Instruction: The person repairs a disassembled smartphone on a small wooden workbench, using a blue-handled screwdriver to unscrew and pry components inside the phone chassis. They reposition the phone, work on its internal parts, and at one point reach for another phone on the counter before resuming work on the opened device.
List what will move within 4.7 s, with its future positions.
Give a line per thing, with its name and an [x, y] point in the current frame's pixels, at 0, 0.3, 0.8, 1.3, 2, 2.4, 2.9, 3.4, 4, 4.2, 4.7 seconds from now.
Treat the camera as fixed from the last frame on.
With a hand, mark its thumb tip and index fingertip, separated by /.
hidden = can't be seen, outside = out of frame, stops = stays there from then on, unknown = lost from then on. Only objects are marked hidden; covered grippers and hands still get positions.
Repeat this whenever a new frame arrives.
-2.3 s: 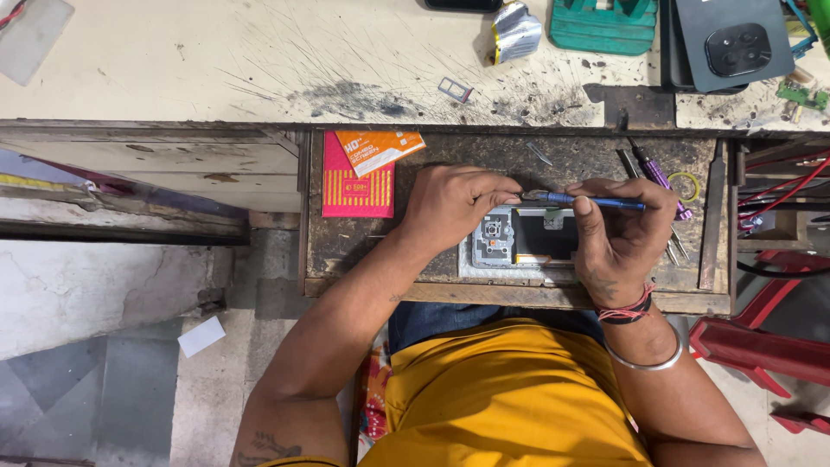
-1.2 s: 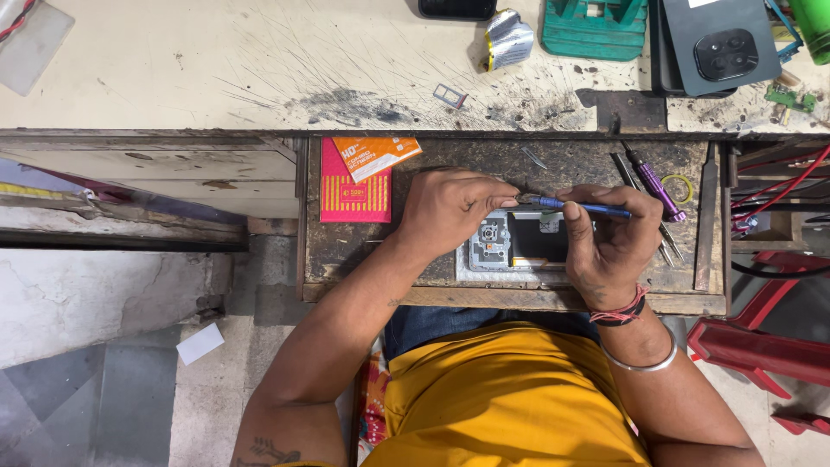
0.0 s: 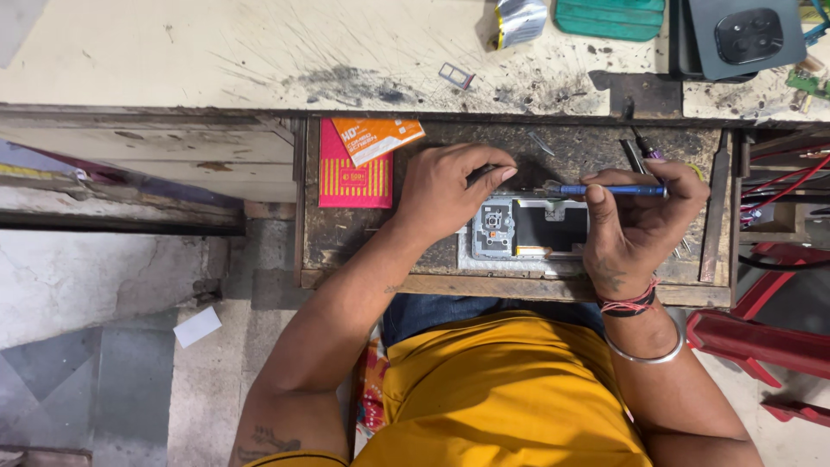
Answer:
blue-handled screwdriver: [607, 191] [594, 200] [654, 216] [711, 234] [559, 202] [554, 201] [526, 212] [513, 213] [506, 206] [506, 203] [607, 182]
left hand: [514, 173]/[508, 164] [514, 187]/[511, 176] [515, 191]/[514, 183] [514, 193]/[512, 185] [508, 198]/[510, 187] [507, 197]/[510, 187] [509, 194]/[514, 183] [506, 192]/[507, 182] [497, 187]/[507, 178] [486, 189]/[504, 178] [513, 179]/[509, 164]
right hand: [590, 185]/[649, 174] [576, 198]/[629, 179] [642, 211]/[718, 189] [694, 227]/[784, 209] [545, 199]/[587, 172] [536, 200]/[577, 170] [517, 220]/[529, 188] [515, 221]/[510, 188] [509, 218]/[512, 184] [506, 218]/[506, 184] [584, 180]/[644, 165]

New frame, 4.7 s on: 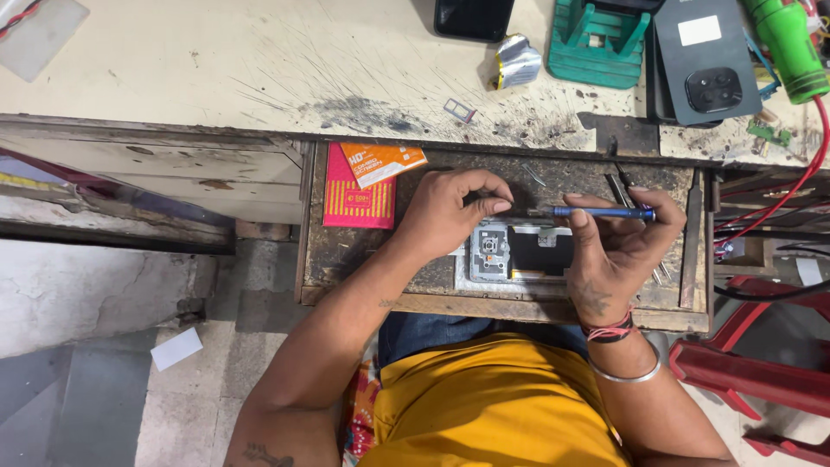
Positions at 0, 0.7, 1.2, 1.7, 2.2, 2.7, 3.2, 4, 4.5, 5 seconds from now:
blue-handled screwdriver: [597, 213] [584, 215] [580, 218] [579, 218] [576, 222] [649, 228] [644, 226] [639, 227] [648, 233] [656, 236]
black smartphone: [472, 18] [472, 18] [472, 18] [472, 18] [472, 18] [472, 18] outside outside [817, 52] hidden
left hand: [509, 208]/[505, 193] [507, 211]/[504, 196] [509, 211]/[505, 197] [509, 211]/[505, 196] [506, 211]/[507, 197] [472, 195]/[502, 188] [509, 8]/outside [403, 24]/outside outside unknown
right hand: [575, 210]/[629, 198] [566, 213]/[617, 213] [563, 217]/[612, 215] [560, 217]/[610, 214] [557, 220]/[608, 215] [629, 221]/[683, 228] [627, 221]/[674, 225] [623, 221]/[670, 224] [631, 229]/[683, 228] [637, 229]/[693, 229]

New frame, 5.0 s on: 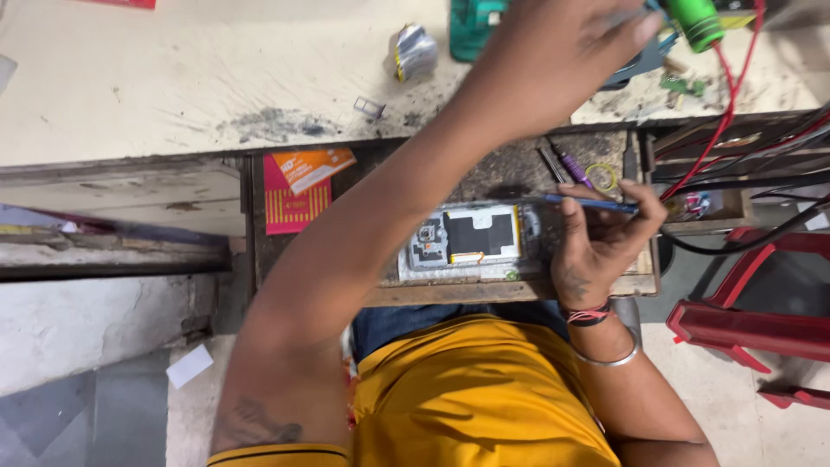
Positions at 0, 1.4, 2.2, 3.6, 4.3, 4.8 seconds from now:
blue-handled screwdriver: [586, 202] [585, 244] [585, 225] [584, 223] [536, 232] [551, 233]
right hand: [568, 198]/[619, 190] [580, 243]/[607, 220] [565, 232]/[584, 194] [564, 229]/[609, 192] [513, 239]/[564, 206] [527, 236]/[585, 213]

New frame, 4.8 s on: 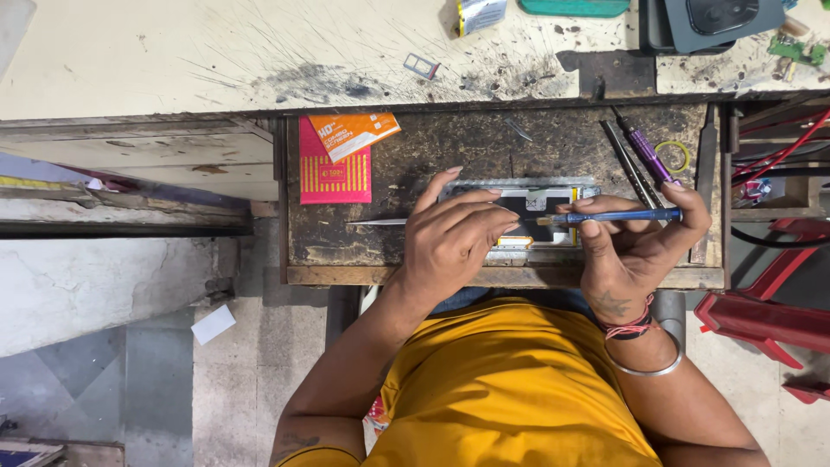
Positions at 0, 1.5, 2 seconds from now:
blue-handled screwdriver: [612, 217] [597, 233] [592, 226]
left hand: [507, 225]/[509, 220] [518, 238]/[513, 212] [454, 212]/[460, 182]
right hand: [584, 218]/[655, 196] [574, 231]/[640, 220] [572, 223]/[644, 200]

